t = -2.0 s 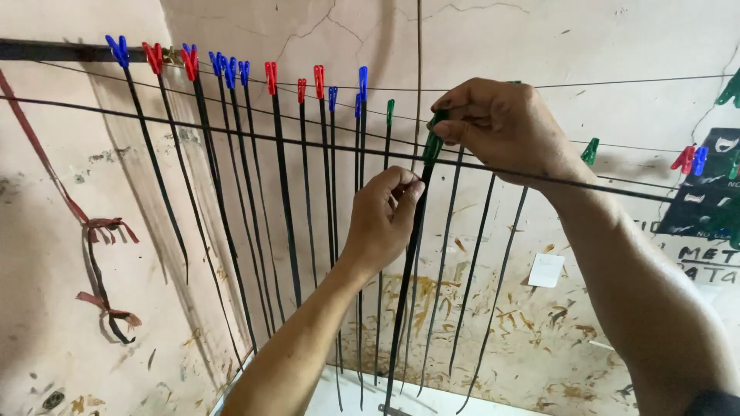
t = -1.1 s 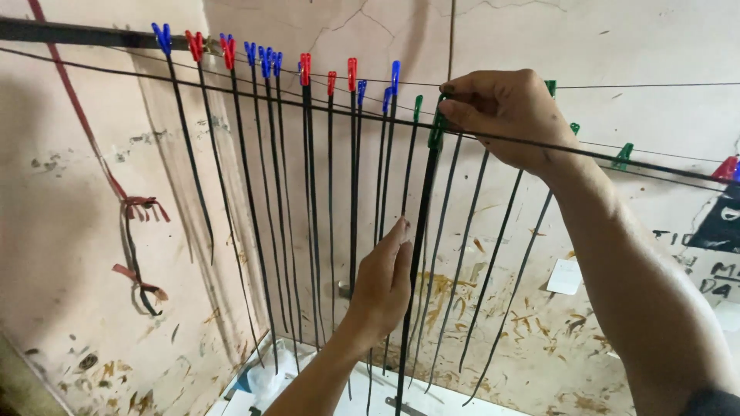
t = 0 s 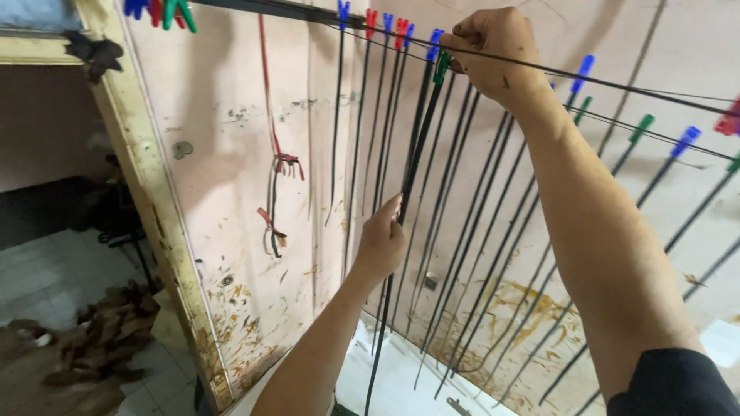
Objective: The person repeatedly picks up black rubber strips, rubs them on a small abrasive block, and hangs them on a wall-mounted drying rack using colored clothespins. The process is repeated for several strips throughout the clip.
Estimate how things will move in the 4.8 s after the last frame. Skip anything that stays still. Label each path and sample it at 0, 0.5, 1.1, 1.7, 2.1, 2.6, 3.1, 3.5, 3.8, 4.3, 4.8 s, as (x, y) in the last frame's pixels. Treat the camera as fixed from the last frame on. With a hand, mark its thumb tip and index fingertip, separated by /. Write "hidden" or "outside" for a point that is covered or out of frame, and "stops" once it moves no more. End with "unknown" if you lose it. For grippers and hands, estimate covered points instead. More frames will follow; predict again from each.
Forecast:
green clothespin: (442, 66) (346, 32) (306, 17) (267, 1) outside outside hidden hidden hidden hidden hidden
black rubber strip: (395, 237) (326, 197) (308, 168) (279, 144) (267, 146) stops
left hand: (399, 224)/(401, 195) (332, 188)/(339, 166) (309, 165)/(314, 142) (282, 140)/(279, 122) (299, 137)/(287, 113) (318, 162)/(311, 136) (335, 178)/(334, 149) (349, 200)/(352, 171) (371, 236)/(372, 211) (402, 359)/(406, 339) (437, 386)/(442, 383)
right hand: (441, 36)/(449, 44) outside/(368, 24) outside outside unknown

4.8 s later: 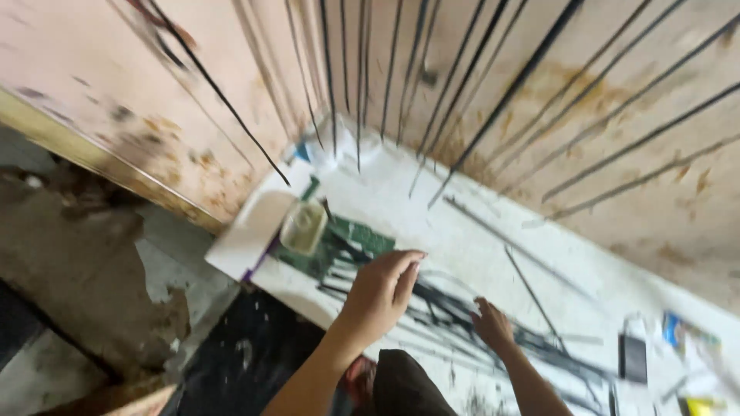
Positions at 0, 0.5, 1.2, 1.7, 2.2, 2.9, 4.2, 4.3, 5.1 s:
black rubber strip: hidden (423, 310) (470, 403) outside outside outside outside outside outside
left hand: (417, 267)/(426, 255) (420, 305)/(421, 302) outside/(498, 410) outside outside outside outside outside outside
right hand: (470, 313)/(475, 301) (442, 352)/(453, 327) (468, 369)/(473, 367) (516, 405)/(514, 401) outside outside outside outside outside

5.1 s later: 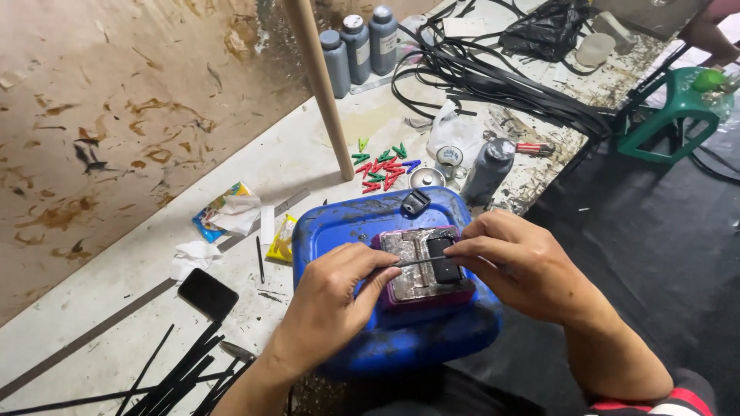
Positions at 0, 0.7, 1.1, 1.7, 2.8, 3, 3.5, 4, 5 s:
black rubber strip: (421, 261) (412, 267) (408, 264) (412, 264) (438, 259) (449, 257) stops
left hand: (398, 274)/(397, 266) (390, 282)/(393, 266) (379, 276)/(388, 266) (377, 277)/(392, 266) (417, 264)/(415, 275) (417, 264)/(413, 275) (416, 266)/(412, 276) (419, 268)/(413, 277) (423, 270)/(416, 274)
right hand: (458, 258)/(447, 255) (443, 256)/(435, 258) (445, 259)/(432, 258) (451, 262)/(437, 260) (465, 262)/(451, 264) (487, 258)/(476, 263) (484, 261)/(472, 263) (489, 261)/(475, 264) (489, 266)/(474, 258)

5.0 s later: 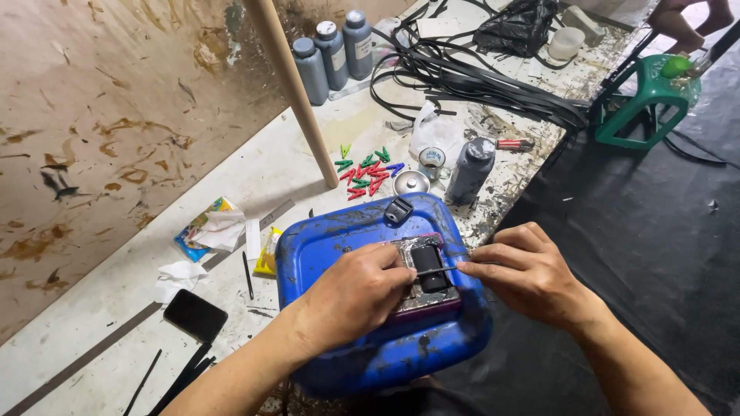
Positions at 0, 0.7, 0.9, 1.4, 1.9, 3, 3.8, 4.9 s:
right hand: (474, 272)/(459, 265) (455, 277)/(436, 269) (476, 272)/(465, 262) (476, 268)/(468, 259) (471, 270)/(463, 262) (457, 270)/(444, 266) (473, 267)/(470, 266) (458, 268)/(455, 269)

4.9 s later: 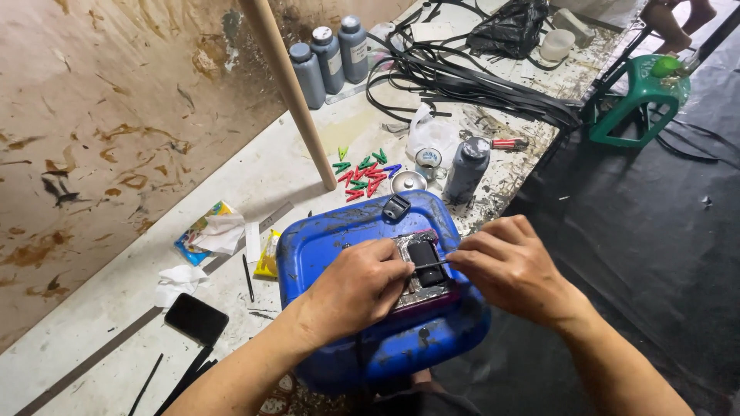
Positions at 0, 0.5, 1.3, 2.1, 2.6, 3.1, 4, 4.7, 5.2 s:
black rubber strip: (430, 265) (426, 267) (439, 264) (425, 268) (431, 265) (434, 265) (459, 261) (465, 305) outside
left hand: (402, 275)/(397, 285) (403, 276)/(398, 286) (403, 276)/(398, 287) (402, 277)/(403, 285) (402, 279)/(401, 287) (407, 283)/(412, 276) (423, 268)/(438, 266) (443, 326)/(429, 323) outside
right hand: (455, 262)/(452, 263) (448, 261)/(446, 265) (469, 258)/(470, 262) (445, 262)/(445, 267) (456, 259)/(456, 262) (454, 252)/(456, 259) (483, 254)/(483, 260) (497, 303)/(505, 308) outside

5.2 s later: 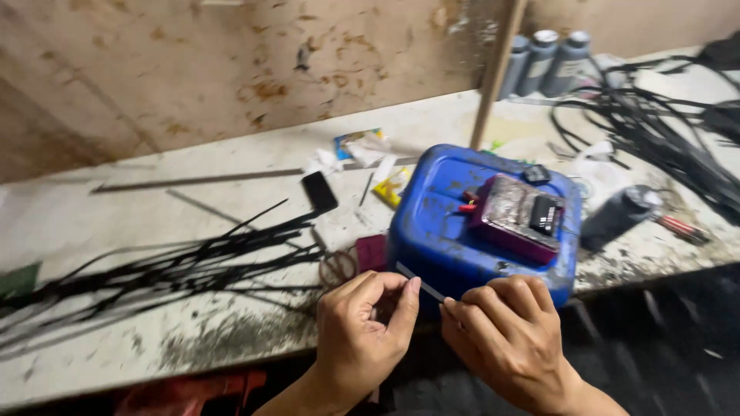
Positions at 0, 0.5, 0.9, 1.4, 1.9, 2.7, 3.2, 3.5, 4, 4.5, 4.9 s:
black rubber strip: (428, 289) (254, 410) outside outside outside outside outside outside outside outside outside
left hand: (414, 281)/(408, 294) (229, 404)/(233, 397) outside outside outside outside unknown
right hand: (442, 302)/(459, 319) (315, 385)/(322, 382) outside outside outside outside outside outside outside outside outside

